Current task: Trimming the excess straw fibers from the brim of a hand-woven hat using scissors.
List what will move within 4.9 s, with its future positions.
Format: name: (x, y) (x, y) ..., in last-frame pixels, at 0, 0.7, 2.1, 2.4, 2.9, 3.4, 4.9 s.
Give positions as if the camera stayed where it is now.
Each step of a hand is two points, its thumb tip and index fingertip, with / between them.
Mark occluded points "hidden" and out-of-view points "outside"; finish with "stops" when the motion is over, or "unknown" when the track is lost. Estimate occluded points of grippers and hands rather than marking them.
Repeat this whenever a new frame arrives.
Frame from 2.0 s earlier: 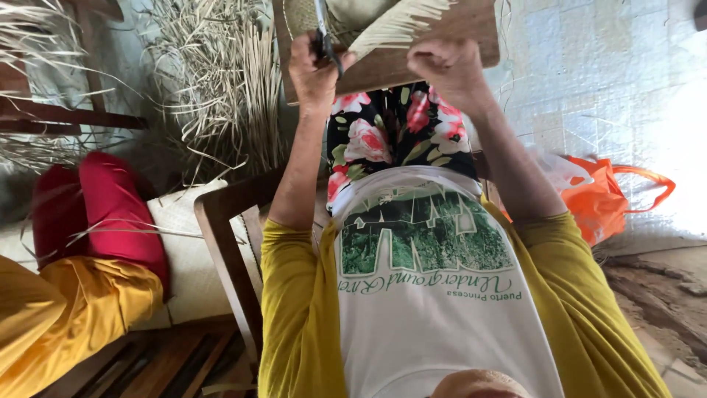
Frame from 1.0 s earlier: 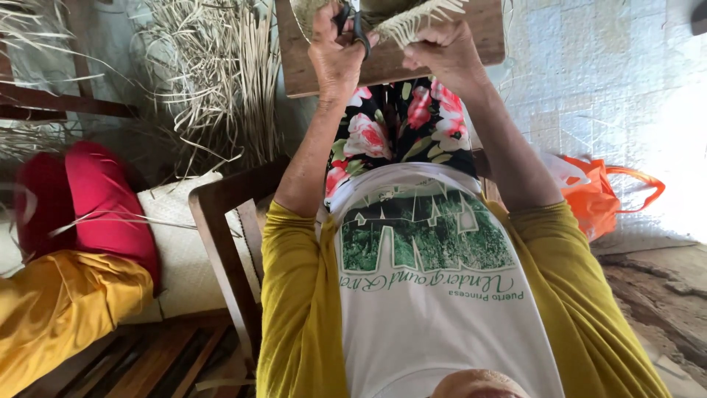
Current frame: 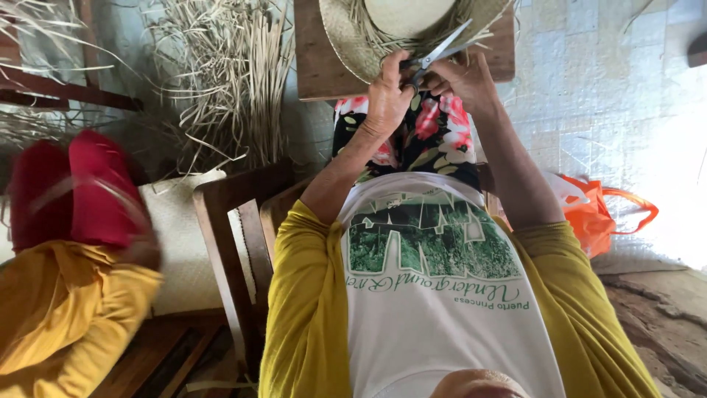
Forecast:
woven straw hat: (409, 20) (375, 17) (370, 17) (367, 17) (368, 15) (367, 12) (359, 14)
black-handled scissors: (426, 61) (378, 35) (373, 33) (371, 33) (375, 34) (368, 33) (357, 103)
left hand: (403, 87)/(405, 54) (385, 59)/(362, 34) (374, 59)/(357, 33) (368, 58)/(353, 30) (376, 61)/(357, 33) (371, 61)/(350, 32) (356, 141)/(360, 108)
right hand: (426, 61)/(424, 72) (418, 66)/(416, 46) (412, 45)/(410, 51) (420, 56)/(420, 74) (406, 78)/(413, 70) (430, 41)/(438, 48) (413, 38)/(414, 34)

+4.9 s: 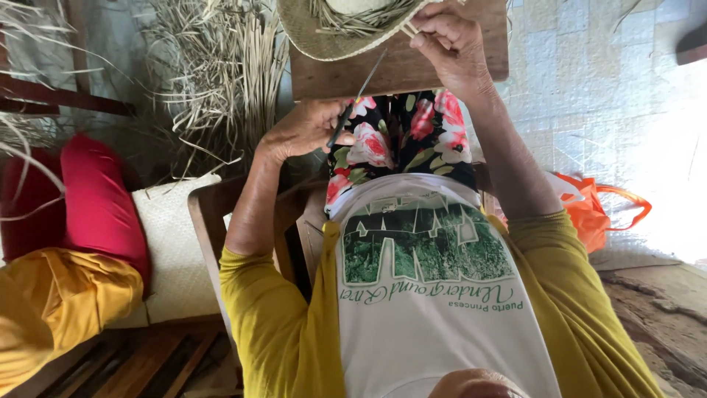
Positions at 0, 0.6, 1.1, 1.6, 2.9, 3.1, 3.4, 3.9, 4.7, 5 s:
woven straw hat: (356, 13) (357, 8) (358, 8) (353, 10) outside (351, 1) outside outside outside (348, 2)
black-handled scissors: (355, 103) (359, 79) (359, 79) (351, 81) (351, 73) (349, 70) (345, 68) (350, 66) stops
left hand: (354, 141)/(358, 108) (355, 112)/(361, 102) (356, 113)/(360, 102) (347, 109)/(348, 105) (349, 105)/(351, 93) (344, 100)/(347, 90) (337, 94)/(344, 94) (344, 95)/(352, 86) (347, 93)/(351, 91) (350, 96)/(351, 96)
right hand: (411, 37)/(412, 32) (413, 35)/(412, 36) (411, 32)/(410, 31) (407, 34)/(408, 41) (402, 34)/(403, 43) (400, 36)/(400, 45) (396, 38)/(397, 46) (402, 36)/(403, 47) (401, 43)/(401, 51) (402, 44)/(402, 52)

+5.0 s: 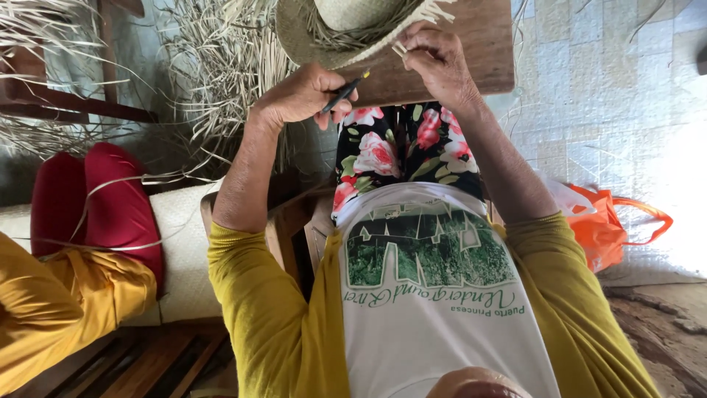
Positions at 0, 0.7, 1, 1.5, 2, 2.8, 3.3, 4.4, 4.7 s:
woven straw hat: (353, 18) (373, 39) (369, 42) (362, 34) (354, 42) (361, 50) (361, 49) (352, 36) (349, 29)
black-handled scissors: (358, 81) (341, 100) (400, 104) (350, 50) (350, 49) (382, 79) (371, 73) (343, 85) (343, 115)
left hand: (354, 106)/(356, 106) (370, 113)/(355, 89) (397, 110)/(401, 84) (370, 76)/(345, 49) (363, 71)/(347, 47) (376, 100)/(364, 69) (359, 97)/(353, 69) (352, 111)/(345, 98) (336, 145)/(334, 143)
right hand: (406, 56)/(406, 64) (413, 59)/(415, 28) (492, 39)/(484, 40) (426, 75)/(427, 62) (394, 75)/(414, 84) (398, 74)/(399, 90) (396, 80)/(402, 88) (398, 58)/(402, 61) (394, 51)/(394, 59)

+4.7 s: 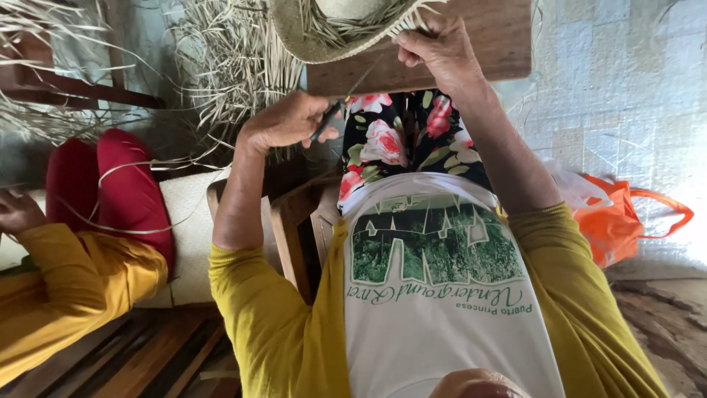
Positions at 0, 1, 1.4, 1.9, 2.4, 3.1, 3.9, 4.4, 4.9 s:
black-handled scissors: (342, 103) (341, 70) (343, 73) (347, 75) stops
left hand: (335, 134)/(333, 131) (336, 95)/(341, 85) (338, 99)/(341, 95) (343, 102)/(342, 102) (341, 103)/(346, 95) (345, 98)/(351, 95) stops
right hand: (395, 35)/(396, 43) (391, 32)/(398, 47) (391, 36)/(400, 48) (399, 33)/(402, 52) (399, 34)/(415, 52) (390, 40)/(412, 57) (400, 29)/(408, 48) (404, 30)/(422, 53) (403, 31)/(415, 53)

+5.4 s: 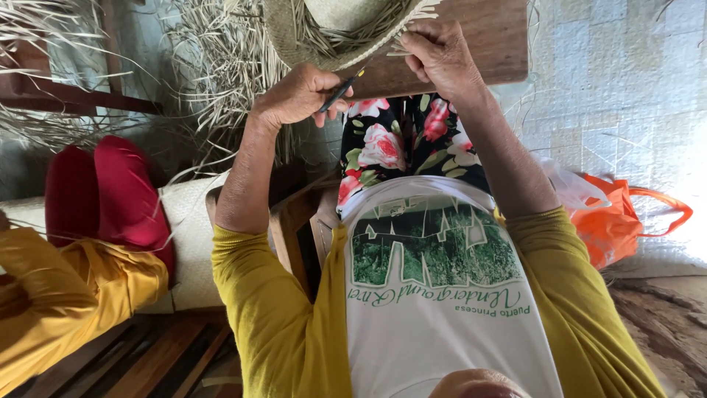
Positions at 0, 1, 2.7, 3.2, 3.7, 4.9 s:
woven straw hat: (344, 17) (343, 18) hidden (376, 34) (369, 44) (368, 31)
black-handled scissors: (352, 81) (357, 81) (366, 119) (325, 101) (376, 97) (337, 52)
left hand: (349, 107)/(350, 104) (353, 106)/(351, 105) (363, 138)/(363, 130) (321, 106)/(328, 96) (361, 91)/(353, 67) (361, 70)/(339, 45)

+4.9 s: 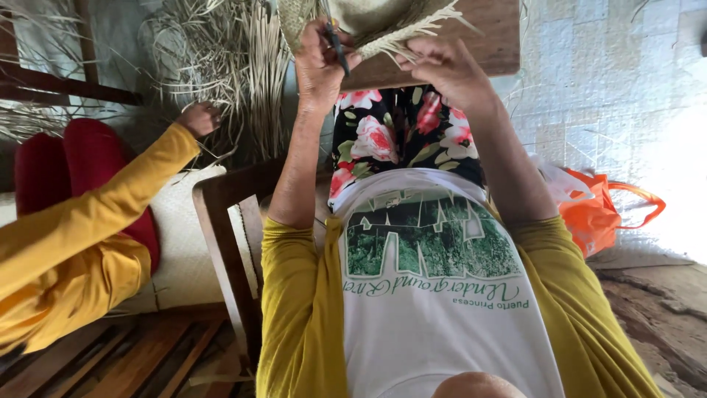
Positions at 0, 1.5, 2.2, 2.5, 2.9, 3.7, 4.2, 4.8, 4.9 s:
black-handled scissors: (334, 35) (371, 40) (370, 38) (370, 38) (369, 36) (370, 35) (364, 31) (348, 85) (350, 83)
left hand: (358, 55)/(337, 27) (373, 63)/(365, 40) (379, 67)/(363, 39) (380, 67)/(365, 40) (379, 62)/(363, 36) (378, 62)/(364, 35) (369, 57)/(358, 30) (339, 114)/(329, 114) (341, 109)/(337, 107)
right hand: (411, 66)/(405, 68) (410, 50)/(402, 66) (401, 58)/(407, 59) (404, 59)/(406, 57) (396, 64)/(404, 65) (398, 62)/(400, 67) (408, 51)/(407, 59) (407, 43)/(414, 60) (407, 44)/(415, 60)

